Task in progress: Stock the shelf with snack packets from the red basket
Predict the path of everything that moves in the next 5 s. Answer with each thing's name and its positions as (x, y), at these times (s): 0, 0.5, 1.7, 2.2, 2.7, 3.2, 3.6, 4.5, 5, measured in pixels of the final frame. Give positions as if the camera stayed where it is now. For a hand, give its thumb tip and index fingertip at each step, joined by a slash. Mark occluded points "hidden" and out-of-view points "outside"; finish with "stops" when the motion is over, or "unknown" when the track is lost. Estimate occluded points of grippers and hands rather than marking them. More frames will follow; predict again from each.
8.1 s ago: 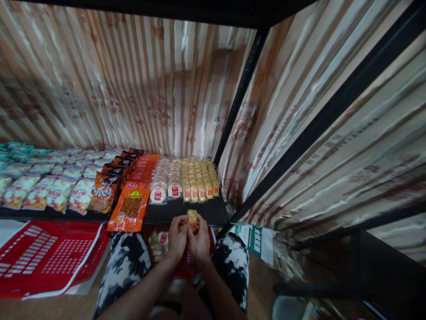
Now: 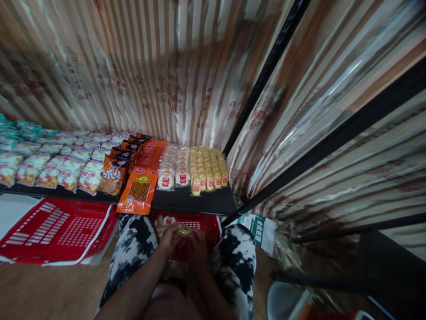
yellow snack packet with red label: (182, 230) (185, 228) (198, 228) (197, 229) (199, 227) (205, 218) (208, 215) (211, 195) (207, 188)
left hand: (181, 228)/(178, 223) (184, 233)/(183, 225) (192, 238)/(200, 233) (194, 241)/(201, 237) (193, 236)/(200, 236) (196, 222)/(203, 222) (199, 219)/(207, 218) (196, 206)/(204, 191) (194, 206)/(201, 190)
right hand: (191, 241)/(185, 236) (196, 241)/(190, 234) (203, 229)/(196, 229) unknown

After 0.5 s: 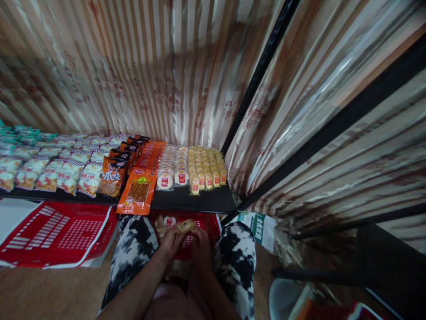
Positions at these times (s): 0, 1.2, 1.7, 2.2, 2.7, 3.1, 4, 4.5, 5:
yellow snack packet with red label: (185, 227) (198, 226) (196, 228) (197, 226) (202, 216) (205, 214) (207, 195) (204, 188) (203, 188)
left hand: (184, 232)/(183, 224) (192, 236)/(199, 231) (194, 239)/(201, 235) (193, 234)/(200, 234) (196, 221)/(203, 221) (199, 218)/(206, 216) (195, 205)/(203, 190) stops
right hand: (196, 239)/(191, 233) (202, 227)/(195, 227) unknown

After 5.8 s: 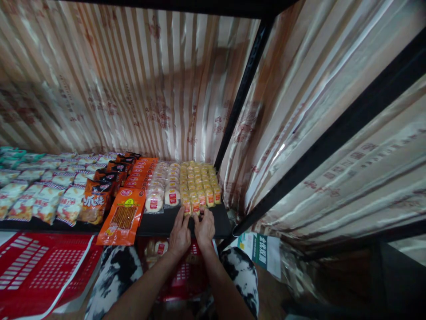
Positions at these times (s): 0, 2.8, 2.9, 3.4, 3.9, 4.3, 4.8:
left hand: (184, 229)/(190, 214) (184, 268)/(186, 267) (182, 268)/(186, 267) unknown

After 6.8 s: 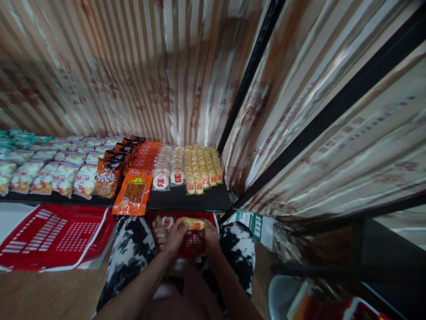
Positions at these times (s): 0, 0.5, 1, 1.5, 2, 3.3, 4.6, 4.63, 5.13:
yellow snack packet with red label: (193, 224) (194, 221) (202, 217) (212, 199) (211, 188) (209, 184) stops
left hand: (190, 222)/(188, 220) (191, 217)/(191, 213) (200, 210)/(199, 208) (196, 198)/(200, 188) stops
right hand: (205, 217)/(201, 221) (206, 221)/(202, 216) (200, 221)/(203, 211) (211, 206)/(215, 200) (210, 190)/(214, 186) (210, 188)/(212, 187) stops

